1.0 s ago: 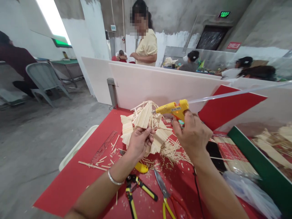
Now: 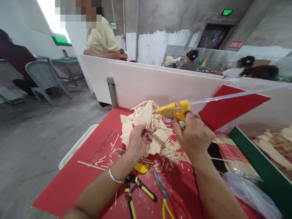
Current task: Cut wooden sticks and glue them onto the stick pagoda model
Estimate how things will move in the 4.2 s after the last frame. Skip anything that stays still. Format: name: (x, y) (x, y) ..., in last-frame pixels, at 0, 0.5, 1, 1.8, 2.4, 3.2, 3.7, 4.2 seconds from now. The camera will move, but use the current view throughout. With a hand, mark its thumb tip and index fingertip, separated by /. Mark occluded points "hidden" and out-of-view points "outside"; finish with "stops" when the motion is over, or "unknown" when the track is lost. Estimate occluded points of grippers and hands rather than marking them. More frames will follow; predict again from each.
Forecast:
yellow hot glue gun: (176, 110) (176, 110) (176, 110) (177, 110) (177, 109) (207, 140) (190, 189) (191, 194)
short wooden stick: (152, 122) (152, 123) (152, 123) (152, 123) (152, 123) (150, 139) (142, 169) (129, 184)
left hand: (147, 124)/(150, 128) (148, 125)/(150, 129) (148, 125)/(150, 129) (150, 127)/(150, 130) (151, 126)/(151, 132) (149, 147)/(147, 145) (143, 182)/(143, 180) (133, 196)/(132, 195)
right hand: (176, 121)/(186, 111) (176, 121)/(186, 111) (176, 121)/(185, 111) (177, 121)/(187, 110) (176, 120)/(187, 111) (199, 153)/(220, 149) (185, 200)/(196, 197) (151, 218)/(149, 208)

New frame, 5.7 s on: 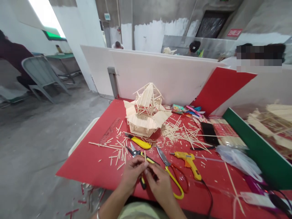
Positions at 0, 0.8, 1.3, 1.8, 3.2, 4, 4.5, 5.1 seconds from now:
short wooden stick: (145, 158) (146, 157) (146, 156) (147, 155) (147, 155) (147, 155) (147, 154) (147, 149)
left hand: (147, 163)/(146, 164) (149, 162)/(148, 164) (149, 160)/(147, 162) (150, 161)/(148, 163) (149, 161)/(146, 162) (149, 161)/(146, 162) (149, 160)/(147, 161) (150, 151)/(146, 152)
right hand: (148, 171)/(143, 165) (148, 169)/(144, 164) (149, 167)/(144, 161) (149, 168)/(144, 161) (147, 166)/(141, 161) (148, 166)/(143, 161) (148, 165)/(142, 161) (152, 161)/(148, 155)

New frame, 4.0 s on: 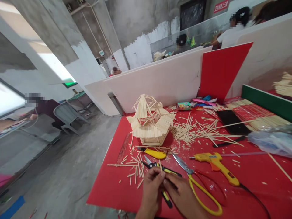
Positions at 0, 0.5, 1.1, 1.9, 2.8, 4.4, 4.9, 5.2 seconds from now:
yellow hot glue gun: (214, 161) (214, 161) (214, 161) (214, 161) (214, 161) (214, 161) (211, 160) (211, 153)
short wooden stick: (161, 167) (160, 166) (155, 161) (140, 153) (145, 155) (148, 151) (149, 135) (148, 124)
left hand: (163, 173)/(162, 175) (163, 173)/(161, 174) (158, 162)/(156, 164) (144, 158)/(143, 157) (146, 160)/(149, 159) (149, 156)/(150, 155) (150, 140)/(151, 140) (149, 129)/(150, 130)
right hand: (164, 179)/(158, 174) (163, 179)/(157, 175) (166, 173)/(161, 167) (160, 174)/(158, 169) (163, 177)/(159, 171) (169, 174)/(162, 169) (219, 171)/(221, 163) (218, 162)/(216, 156)

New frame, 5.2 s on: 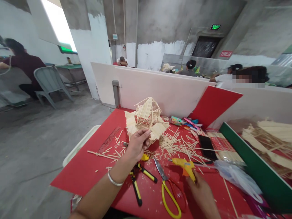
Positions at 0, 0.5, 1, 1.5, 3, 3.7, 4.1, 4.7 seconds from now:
yellow hot glue gun: (186, 167) (191, 111) (171, 101) (169, 102) (170, 106) (168, 106) (170, 102) (169, 102)
short wooden stick: (150, 126) (150, 118) (150, 117) (151, 117) (151, 116) (151, 115) stops
left hand: (150, 131)/(149, 131) (150, 121)/(149, 122) (151, 120)/(149, 122) (152, 120)/(149, 122) (152, 118)/(149, 122) (152, 118)/(149, 122) stops
right hand: (190, 175)/(189, 170) (180, 121)/(191, 122) (169, 109)/(179, 103) (169, 109)/(177, 103) (171, 113)/(177, 107) (170, 113)/(176, 108) (171, 109)/(177, 104) (170, 109)/(176, 104)

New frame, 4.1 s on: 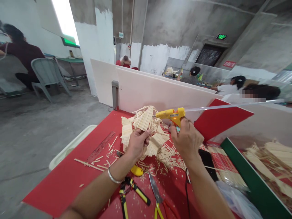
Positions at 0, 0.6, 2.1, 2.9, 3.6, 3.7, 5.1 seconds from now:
left hand: (151, 130)/(147, 133) (151, 129)/(146, 132) (149, 128)/(148, 133) (150, 128)/(148, 133) (149, 128)/(148, 133) (149, 128)/(148, 133) (119, 175)/(117, 185)

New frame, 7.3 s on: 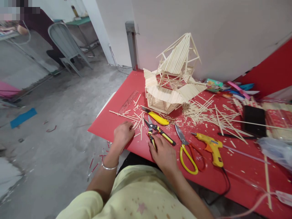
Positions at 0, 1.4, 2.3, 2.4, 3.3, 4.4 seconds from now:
short wooden stick: hidden hidden (166, 128) (166, 128) (166, 131) (176, 115)
yellow and red handled scissors: (185, 146) (185, 146) (187, 147) (187, 149) (196, 151) (196, 151)
left hand: (133, 129)/(133, 128) (136, 124)/(136, 126) (167, 132)/(167, 131) (167, 131)/(166, 131) (166, 135)/(166, 136) (174, 116)/(176, 118)
right hand: (152, 143)/(153, 135) (163, 144)/(162, 136) (190, 157)/(193, 145) (190, 159)/(193, 146) (169, 130)/(164, 133) (185, 113)/(179, 114)

